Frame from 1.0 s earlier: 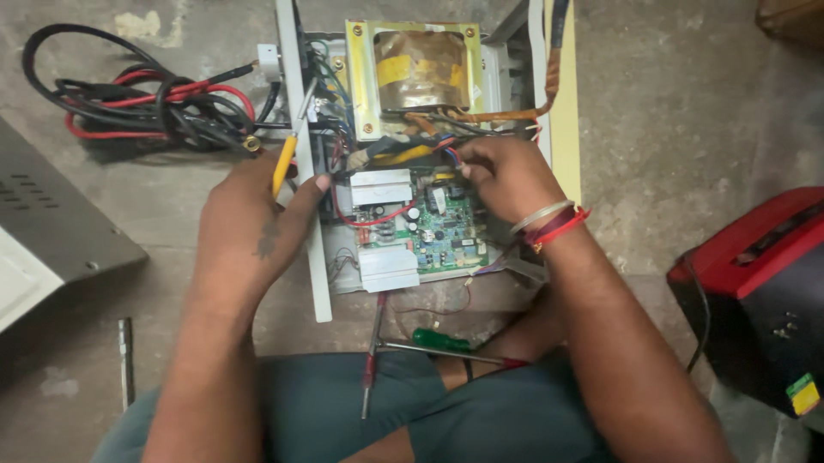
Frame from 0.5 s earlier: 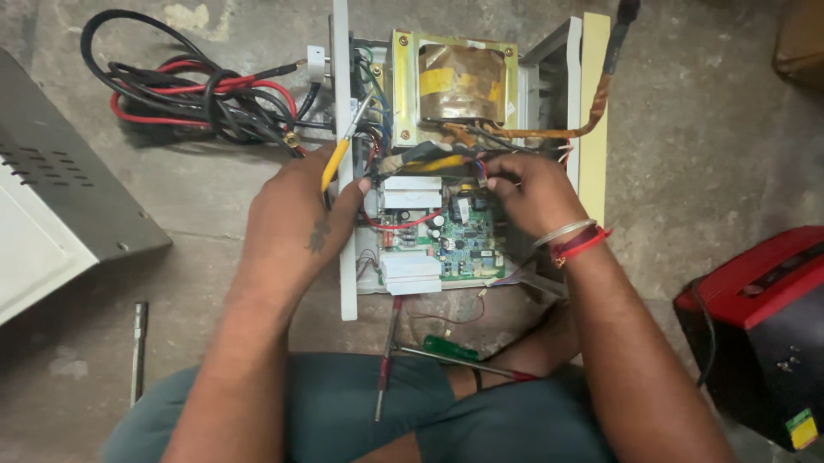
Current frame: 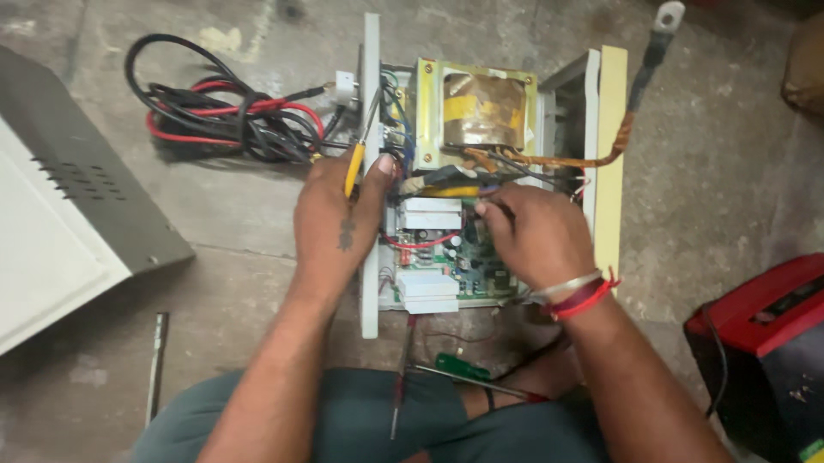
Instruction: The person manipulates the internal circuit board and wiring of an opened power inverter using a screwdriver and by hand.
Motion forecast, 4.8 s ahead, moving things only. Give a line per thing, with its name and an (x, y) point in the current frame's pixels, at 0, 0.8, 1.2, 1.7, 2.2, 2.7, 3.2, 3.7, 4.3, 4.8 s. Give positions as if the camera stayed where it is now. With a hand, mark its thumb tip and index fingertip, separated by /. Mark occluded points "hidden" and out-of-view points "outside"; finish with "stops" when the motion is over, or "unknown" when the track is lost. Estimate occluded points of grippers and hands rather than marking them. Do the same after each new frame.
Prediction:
yellow-handled screwdriver: (353, 174) (355, 167) (341, 164) (334, 171) (364, 173) (359, 186) (361, 188) (367, 191) (373, 193) (375, 204)
left hand: (386, 166)/(366, 157) (357, 162)/(347, 145) (343, 163)/(337, 150) (349, 169)/(335, 147) (382, 178)/(370, 169) (385, 196)/(367, 188) (389, 203)/(366, 198) (391, 206)/(365, 209) (393, 204)/(371, 207) (381, 211)/(364, 188)
right hand: (484, 209)/(491, 207) (418, 237)/(445, 187) (395, 240)/(409, 193) (424, 240)/(423, 187) (429, 306)/(447, 235) (481, 257)/(481, 247) (459, 235)/(460, 226) (469, 237)/(464, 223) (473, 237)/(468, 221) (469, 229)/(467, 217)

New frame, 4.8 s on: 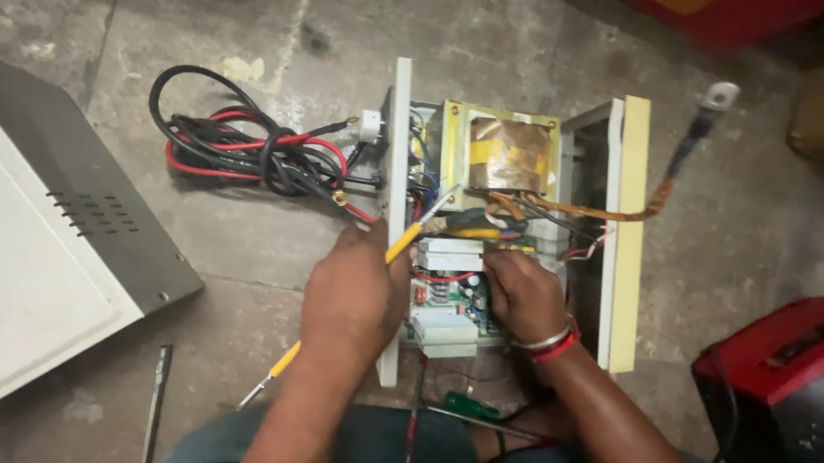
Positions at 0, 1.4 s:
left hand: (407, 254)/(388, 228) (396, 260)/(365, 231)

